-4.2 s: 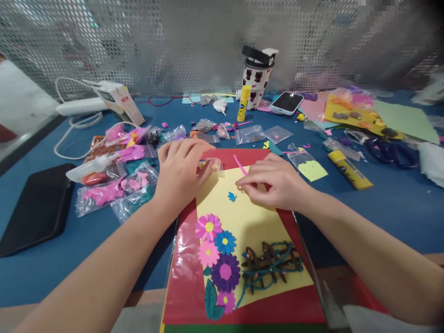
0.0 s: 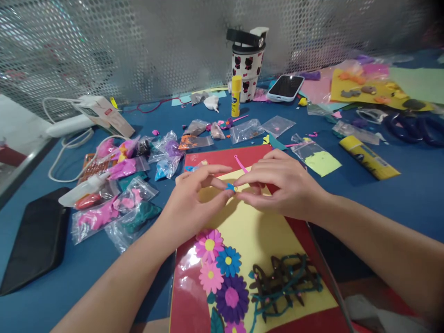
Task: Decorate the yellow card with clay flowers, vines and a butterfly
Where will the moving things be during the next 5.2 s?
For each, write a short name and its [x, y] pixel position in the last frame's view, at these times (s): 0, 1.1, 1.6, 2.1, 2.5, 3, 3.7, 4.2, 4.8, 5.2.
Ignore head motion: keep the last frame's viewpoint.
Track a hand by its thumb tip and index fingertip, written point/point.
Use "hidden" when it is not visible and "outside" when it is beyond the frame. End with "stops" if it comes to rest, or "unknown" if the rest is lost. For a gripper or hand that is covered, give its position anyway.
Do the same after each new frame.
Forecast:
small blue clay flower: [230, 188] [234, 178] [235, 179] [237, 178] [237, 208] [236, 205] [230, 232] [235, 234] [232, 241] [233, 239]
left hand: [232, 191]/[230, 171] [223, 189]/[226, 183] [223, 191]/[227, 182] [203, 175]/[203, 162] [196, 167]/[201, 155] [193, 165]/[198, 153] [199, 167]/[204, 153] [202, 168]/[206, 154] stops
right hand: [237, 190]/[237, 189] [234, 182]/[236, 185] [236, 181]/[243, 192] [237, 182]/[242, 191] [242, 209]/[241, 213] [248, 192]/[232, 193] [235, 233]/[234, 230] [243, 235]/[243, 233] [239, 244]/[242, 240] [238, 241]/[241, 240]

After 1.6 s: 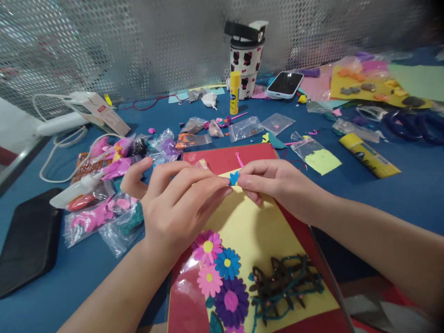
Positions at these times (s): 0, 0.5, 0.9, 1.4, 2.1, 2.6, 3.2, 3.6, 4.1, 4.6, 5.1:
small blue clay flower: [234, 179] [236, 177] [236, 208] [235, 205] [229, 234] [234, 235] [231, 242] [232, 240] [228, 218] [231, 198] [233, 197]
left hand: [222, 191]/[226, 182] [201, 174]/[201, 161] [194, 166]/[199, 153] [190, 164]/[195, 152] [196, 166]/[202, 151] [200, 167]/[204, 153] [204, 167]/[202, 153] [201, 168]/[204, 154] [202, 174]/[209, 166] [219, 202]/[231, 196] [211, 192]/[223, 180]
right hand: [235, 181]/[242, 192] [236, 181]/[242, 190] [241, 210]/[240, 214] [248, 192]/[231, 193] [234, 235]/[233, 231] [242, 236]/[243, 233] [238, 245]/[241, 241] [238, 242]/[240, 241] [237, 222]/[235, 220] [240, 199]/[237, 196] [242, 199]/[238, 195]

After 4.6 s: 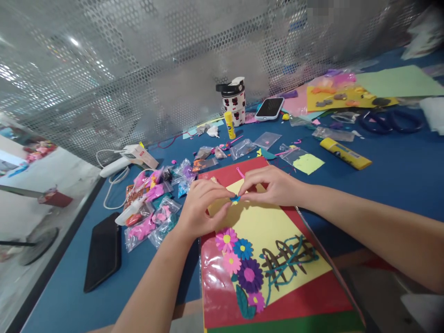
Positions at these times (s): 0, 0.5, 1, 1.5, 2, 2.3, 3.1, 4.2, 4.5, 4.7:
small blue clay flower: [235, 199] [236, 197] [244, 211] stops
small clear bag of blue clay: [183, 188] [183, 188] hidden hidden hidden hidden [194, 179] [233, 188] [235, 187] [235, 184]
left hand: [228, 203]/[235, 197] [222, 198]/[228, 188] [217, 189]/[223, 181] [218, 189]/[224, 184] [205, 187]/[215, 179] [211, 187]/[209, 183] [206, 183]/[198, 167] [230, 186]/[229, 205] [233, 186]/[234, 193] [235, 190]/[226, 163]
right hand: [241, 198]/[240, 198] [242, 198]/[240, 197] [249, 210]/[248, 211] [251, 209]/[249, 212] [250, 209]/[249, 212] [246, 193]/[244, 194] [242, 185]/[233, 185] [239, 187]/[232, 187] [237, 184]/[238, 185] [237, 183]/[240, 191]

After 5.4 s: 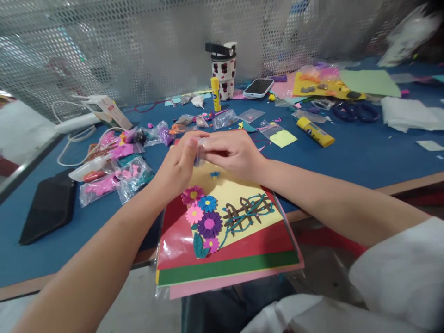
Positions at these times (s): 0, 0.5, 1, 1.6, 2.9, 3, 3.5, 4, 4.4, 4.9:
small clear bag of blue clay: [200, 150] [196, 147] [200, 154] [166, 140] [174, 149] [168, 150] [162, 143] [156, 137] [193, 148] [197, 153]
left hand: [195, 138]/[212, 136] [205, 151]/[202, 133] [201, 145]/[199, 133] [173, 137]/[167, 134] [190, 146]/[191, 144] [181, 147]/[181, 144] [171, 148]/[184, 139] [163, 146]/[159, 125] [199, 151]/[201, 112] [202, 154]/[200, 109]
right hand: [200, 152]/[195, 158] [198, 152]/[194, 154] [201, 159]/[198, 155] [211, 125]/[208, 129] [204, 148]/[205, 152] [208, 144]/[206, 147] [214, 141]/[206, 141] [212, 144]/[206, 147] [205, 149]/[196, 155] [202, 154]/[197, 160]

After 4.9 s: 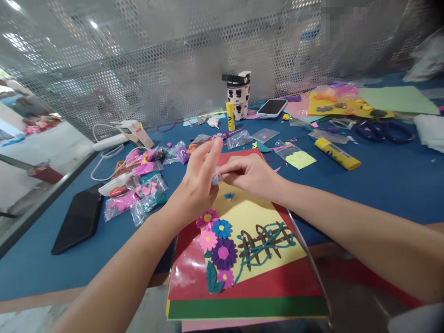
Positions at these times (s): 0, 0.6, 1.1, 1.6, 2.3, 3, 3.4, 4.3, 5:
small clear bag of blue clay: [216, 177] [220, 179] [185, 156] [163, 177] stops
small piece of blue clay: hidden hidden [231, 148] [221, 163] [204, 168] [185, 173] [196, 170] [219, 163] [218, 166]
left hand: [219, 177]/[222, 140] [216, 179]/[227, 146] [184, 163]/[188, 136] [216, 168]/[223, 161] [217, 169]/[219, 163] [208, 162]/[206, 164] [218, 169]/[222, 178] [214, 166]/[217, 166] [221, 165]/[224, 168]
right hand: [220, 177]/[215, 182] [215, 182]/[219, 185] [235, 157]/[228, 148] [221, 164]/[217, 162] [219, 166]/[233, 175] [233, 159]/[213, 144] [223, 169]/[216, 171] [220, 164]/[221, 168] [226, 168]/[210, 165]

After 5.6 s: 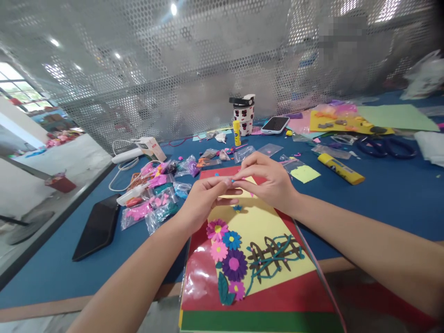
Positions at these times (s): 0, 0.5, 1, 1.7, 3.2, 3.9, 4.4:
left hand: [232, 180]/[240, 182] [234, 185]/[239, 185] [237, 186]/[240, 185] [230, 180]/[233, 184] [223, 175]/[223, 181] [214, 176]/[218, 171] [199, 180]/[207, 172]
right hand: [234, 181]/[231, 181] [233, 185]/[220, 187] [230, 183]/[229, 182] [232, 182]/[226, 181] [245, 159]/[244, 164] [235, 177]/[234, 179] [235, 177]/[231, 178]

